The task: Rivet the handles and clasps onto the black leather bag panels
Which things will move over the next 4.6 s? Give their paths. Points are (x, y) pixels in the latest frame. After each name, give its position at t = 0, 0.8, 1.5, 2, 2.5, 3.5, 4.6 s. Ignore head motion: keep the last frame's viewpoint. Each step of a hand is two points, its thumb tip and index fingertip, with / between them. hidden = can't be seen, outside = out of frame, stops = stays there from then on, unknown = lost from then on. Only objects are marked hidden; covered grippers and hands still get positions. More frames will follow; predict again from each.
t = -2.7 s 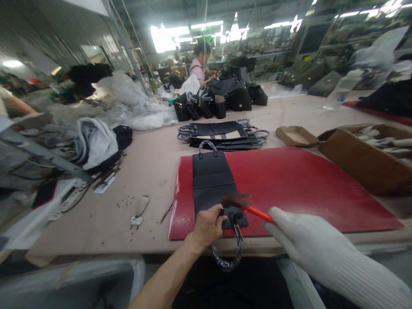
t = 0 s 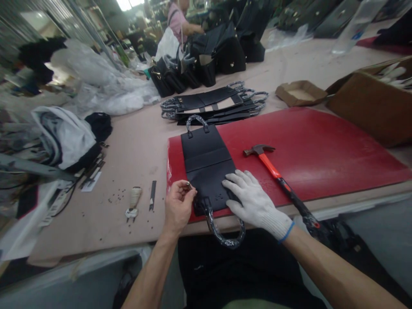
claw hammer with orange and black handle: (276, 174) (276, 174) (276, 174) (276, 174) (275, 174) hidden (289, 184)
thin round metal punch: (191, 186) (208, 188) (210, 189) (214, 191) (214, 192) (219, 194) hidden
left hand: (193, 189)/(188, 185) (210, 188)/(209, 188) (212, 191)/(216, 191) (215, 192)/(220, 193) (216, 193)/(222, 193) (217, 195)/(224, 195) unknown
right hand: (230, 199)/(223, 183) (230, 200)/(223, 183) (231, 200)/(223, 183) (231, 199)/(223, 184) (275, 183)/(277, 175) unknown

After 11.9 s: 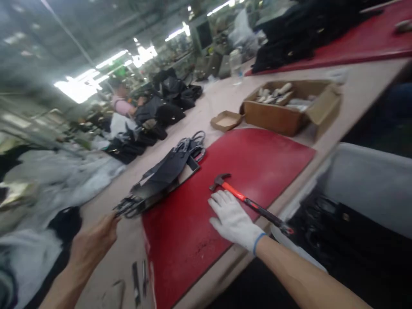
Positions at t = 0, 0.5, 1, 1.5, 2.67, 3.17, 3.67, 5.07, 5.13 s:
punch tool wrapped in white tape: (116, 296) (116, 296) (116, 296) (116, 296) (109, 303) (143, 283) (150, 286) (164, 263) (165, 263)
right hand: (211, 218)/(207, 202) (208, 216)/(206, 203) (204, 253)/(187, 232) (202, 246)/(185, 233) (203, 258)/(185, 238) (204, 258)/(186, 238) (204, 259)/(185, 238) (195, 243)/(186, 236) (200, 233)/(194, 226)

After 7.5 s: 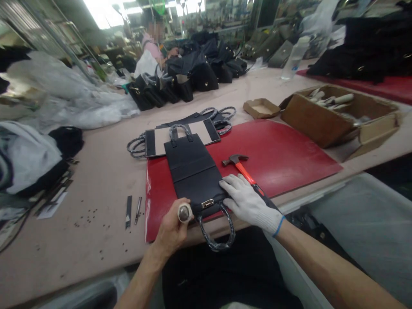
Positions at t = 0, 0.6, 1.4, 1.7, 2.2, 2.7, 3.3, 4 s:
punch tool wrapped in white tape: (185, 213) (190, 188) (201, 183) (202, 183) (205, 184) (207, 187) (210, 186) (213, 186)
left hand: (189, 212)/(191, 204) (199, 193)/(197, 189) (208, 189)/(207, 186) (209, 189)/(207, 185) (211, 192)/(211, 187) (212, 193)/(212, 188) (214, 193)/(215, 190) (215, 194)/(217, 194)
right hand: (227, 198)/(219, 184) (225, 201)/(217, 185) (219, 202)/(216, 185) (219, 202)/(216, 186) (222, 202)/(216, 186) (258, 196)/(258, 183) (241, 178)/(241, 180) unknown

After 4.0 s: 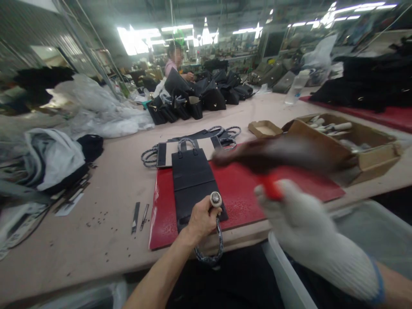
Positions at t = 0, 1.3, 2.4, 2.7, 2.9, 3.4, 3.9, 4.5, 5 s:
punch tool wrapped in white tape: (216, 200) (119, 209) (111, 217) stops
left hand: (217, 209)/(219, 209) (125, 211)/(120, 219) (186, 222)/(190, 222) (178, 225)/(188, 227) (179, 226)/(189, 225) (178, 224)/(189, 225) (179, 225)/(190, 224) (180, 225)/(190, 221) (138, 215)/(133, 219)

